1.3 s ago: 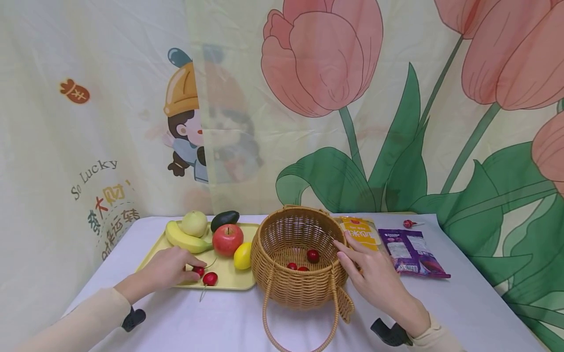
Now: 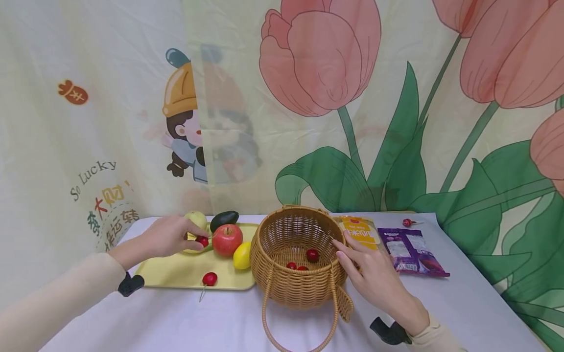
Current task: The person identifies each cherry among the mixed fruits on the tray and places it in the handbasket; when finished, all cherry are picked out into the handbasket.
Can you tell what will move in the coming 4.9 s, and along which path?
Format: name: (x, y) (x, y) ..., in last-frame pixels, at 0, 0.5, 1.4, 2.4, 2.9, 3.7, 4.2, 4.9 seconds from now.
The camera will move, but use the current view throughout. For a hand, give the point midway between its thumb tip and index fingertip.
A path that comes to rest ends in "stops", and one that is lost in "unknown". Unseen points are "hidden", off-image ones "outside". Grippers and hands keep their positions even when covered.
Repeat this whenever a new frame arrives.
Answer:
red cherry with stem: (202, 242) (250, 215) (317, 235) (316, 249) (314, 266) stops
left hand: (205, 247) (253, 221) (320, 239) (318, 252) (321, 252) (328, 248) (332, 243) (278, 218)

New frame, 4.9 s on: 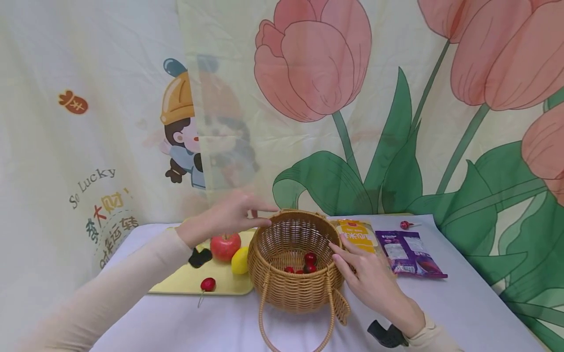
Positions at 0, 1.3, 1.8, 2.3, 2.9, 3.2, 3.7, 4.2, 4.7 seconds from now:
red cherry with stem: (208, 285) (208, 285) (207, 283) (207, 284) (206, 275) (212, 263) (250, 222) (295, 215) (310, 232)
left hand: (273, 221) (210, 287) (210, 289) (211, 289) (209, 282) (214, 270) (253, 229) (297, 221) (311, 238)

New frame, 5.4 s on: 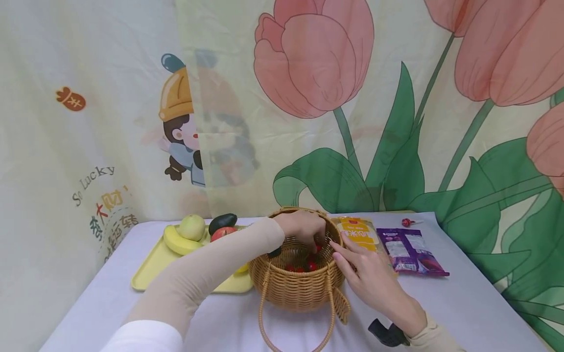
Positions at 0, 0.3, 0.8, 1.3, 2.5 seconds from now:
left hand: (318, 252) (318, 252) (318, 252) (319, 253) (282, 220)

